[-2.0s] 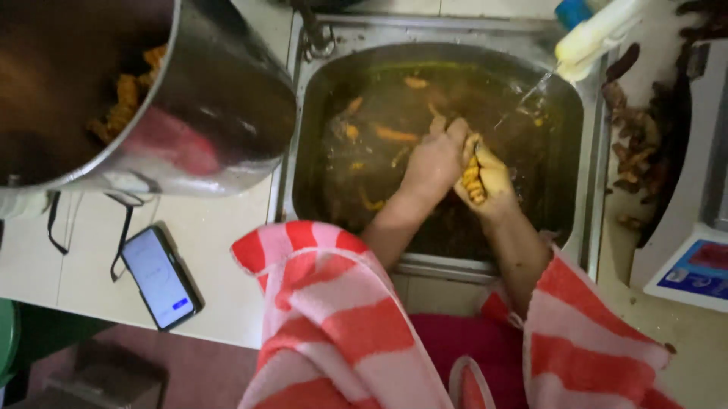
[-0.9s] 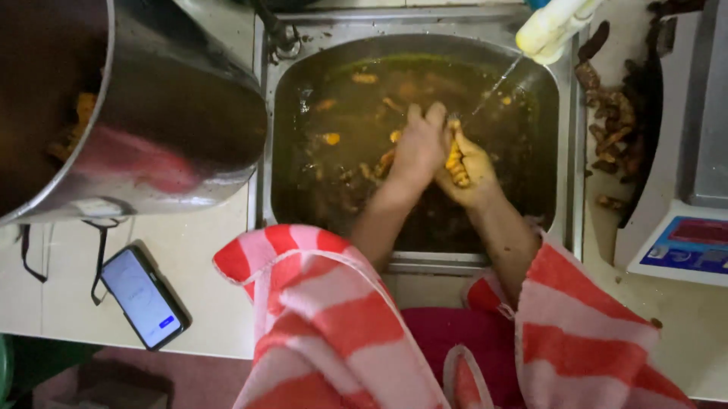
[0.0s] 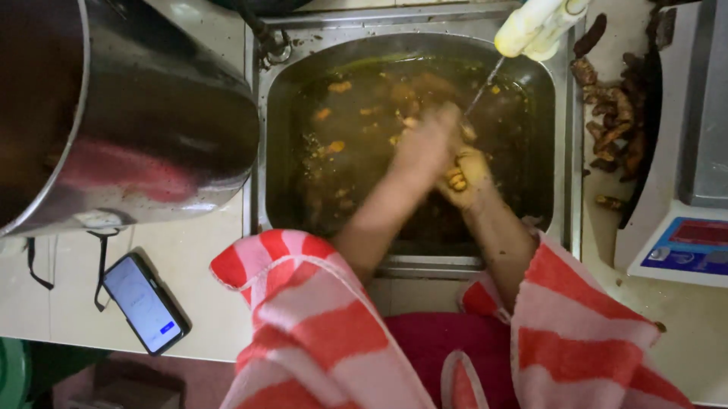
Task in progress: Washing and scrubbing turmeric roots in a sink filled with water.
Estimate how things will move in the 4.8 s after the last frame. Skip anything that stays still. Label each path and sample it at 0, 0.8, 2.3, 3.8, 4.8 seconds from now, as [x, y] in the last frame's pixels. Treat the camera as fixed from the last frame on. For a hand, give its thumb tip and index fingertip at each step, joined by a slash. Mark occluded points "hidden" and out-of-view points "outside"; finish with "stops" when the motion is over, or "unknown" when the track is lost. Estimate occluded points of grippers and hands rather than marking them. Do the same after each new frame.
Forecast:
long orange turmeric root: [456, 174] [457, 156] [459, 152] hidden hidden
dark green scouring pad: hidden [367, 147] [456, 181] [449, 158] [462, 161]
left hand: [444, 138]/[453, 118] [373, 156]/[373, 143] [472, 182]/[462, 171] [461, 155]/[450, 151] [473, 160]/[463, 153]
right hand: [446, 137]/[457, 157] [457, 126]/[441, 123] [462, 128]/[449, 129] [482, 123]/[450, 108] [496, 124]/[444, 117]

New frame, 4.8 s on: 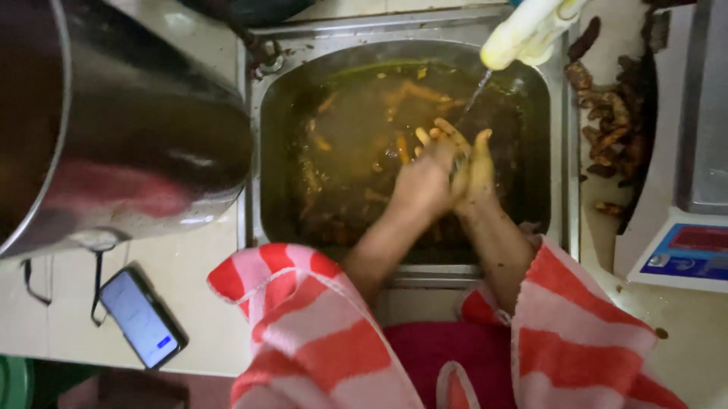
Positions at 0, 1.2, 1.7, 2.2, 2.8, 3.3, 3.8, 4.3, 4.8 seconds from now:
long orange turmeric root: hidden [455, 172] [458, 145] [453, 154] [450, 174] [453, 178] [451, 178] [454, 179] [456, 181]
dark green scouring pad: [456, 165] hidden [462, 197] [397, 158] [448, 150] [457, 141] [458, 134] hidden hidden
left hand: [467, 164]/[458, 156] [456, 150]/[453, 141] [479, 204]/[469, 192] [408, 162]/[400, 142] [453, 160]/[446, 149] [467, 144]/[454, 144] [470, 145]/[457, 132] [467, 146]/[455, 131] [456, 164]/[454, 141]
right hand: [490, 127]/[437, 121] [456, 139]/[454, 153] [463, 129]/[453, 114] [459, 124]/[436, 110] [452, 135]/[455, 154] [472, 144]/[461, 140] [469, 124]/[454, 115] [457, 149]/[456, 158] [448, 140]/[443, 147]

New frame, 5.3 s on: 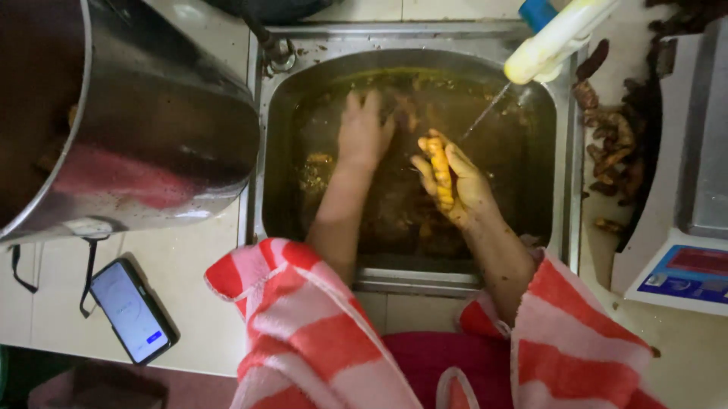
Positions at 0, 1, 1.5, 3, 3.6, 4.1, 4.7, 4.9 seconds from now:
long orange turmeric root: [440, 170] [442, 154] hidden hidden [436, 184] [426, 186] stops
dark green scouring pad: hidden [365, 152] [419, 162] hidden hidden hidden [389, 145] hidden
left hand: [391, 121]/[378, 106] [373, 158]/[362, 142] [428, 168]/[421, 145] [460, 173]/[455, 166] [415, 152]/[410, 146] [428, 145]/[418, 143] [401, 142]/[389, 139] [444, 165]/[436, 149]
right hand: [448, 146]/[435, 134] [447, 150]/[432, 151] [405, 181]/[418, 190] [412, 180]/[416, 177] [412, 183]/[425, 196] [412, 191]/[418, 194] [416, 181]/[422, 190] [411, 188]/[424, 174]

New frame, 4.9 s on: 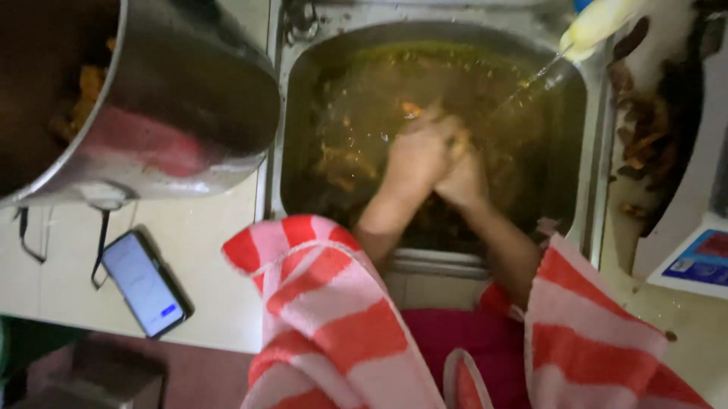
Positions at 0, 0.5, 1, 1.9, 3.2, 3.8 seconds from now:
long orange turmeric root: [446, 162] [441, 165] [428, 165] [406, 162] hidden hidden
dark green scouring pad: hidden hidden hidden hidden [357, 139] [406, 173]
left hand: [465, 144]/[457, 127] [443, 119]/[431, 113] [379, 139]/[360, 117] [385, 178]/[382, 161] [357, 100]/[347, 90] [414, 153]/[413, 145]
right hand: [428, 168]/[442, 154] [428, 174]/[439, 174] [416, 177]/[431, 165] [424, 161]/[428, 127] [457, 134]/[467, 120] [445, 140]/[440, 137]

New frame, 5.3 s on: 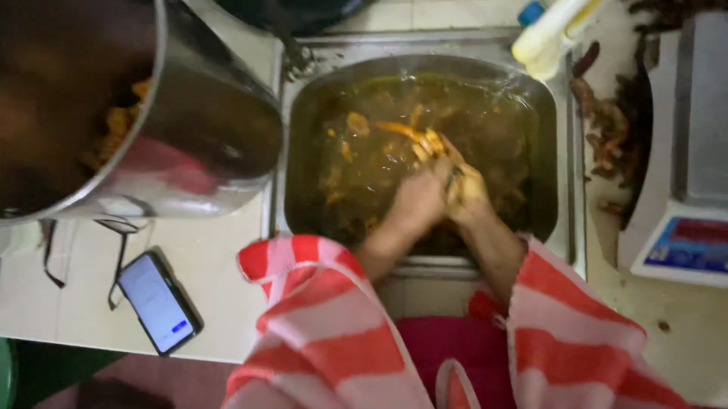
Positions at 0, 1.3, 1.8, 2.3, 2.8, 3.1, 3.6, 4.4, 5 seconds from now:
curved knobby turmeric root: [453, 173] [459, 168] [453, 156] [447, 145] [444, 166] [450, 165] [453, 161] [458, 157] [455, 167]
dark green scouring pad: hidden hidden hidden hidden hidden [409, 160] [474, 181] [462, 153] [453, 132]
left hand: [457, 188]/[449, 167] [451, 162]/[438, 134] [452, 140]/[441, 124] [477, 185]/[465, 165] [385, 139]/[362, 115] [419, 168]/[416, 157] [483, 189]/[474, 167] [384, 161]/[370, 149] [458, 132]/[445, 123]
right hand: [447, 150]/[436, 133] [457, 134]/[449, 142] [462, 140]/[445, 123] [457, 141]/[446, 149] [435, 145]/[422, 136] [450, 135]/[435, 125] [431, 150]/[435, 164] [464, 127]/[447, 130] [454, 126]/[435, 130]

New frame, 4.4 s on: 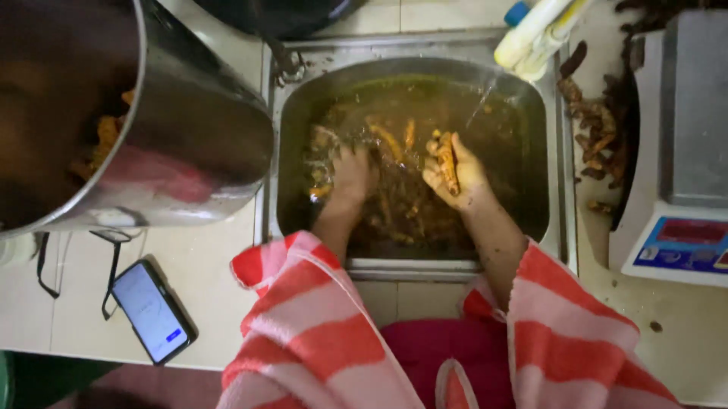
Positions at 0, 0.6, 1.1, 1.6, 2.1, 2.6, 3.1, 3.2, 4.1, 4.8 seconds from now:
curved knobby turmeric root: [448, 162] [444, 174] [440, 159] [436, 145] [448, 159] [423, 157] [432, 146] [423, 151] [424, 148] [426, 144]
dark green scouring pad: [452, 159] [442, 138] [402, 144] [370, 149] [374, 146] [378, 142] [374, 147] [371, 155] [371, 132] [452, 169]
left hand: [376, 167]/[362, 154] [447, 138]/[434, 129] [447, 154]/[443, 127] [386, 151]/[377, 144] [445, 154]/[443, 147] [389, 144]/[378, 134] [375, 160]/[372, 152] [380, 156]/[374, 150] [375, 136]/[373, 128] [452, 180]/[449, 159]
right hand: [453, 133]/[437, 136] [442, 133]/[423, 137] [455, 133]/[437, 136] [423, 167]/[433, 131] [417, 179]/[419, 140] [409, 177]/[423, 145] [415, 168]/[436, 127] [408, 172]/[422, 134] [421, 156]/[420, 140] [446, 143]/[443, 153]

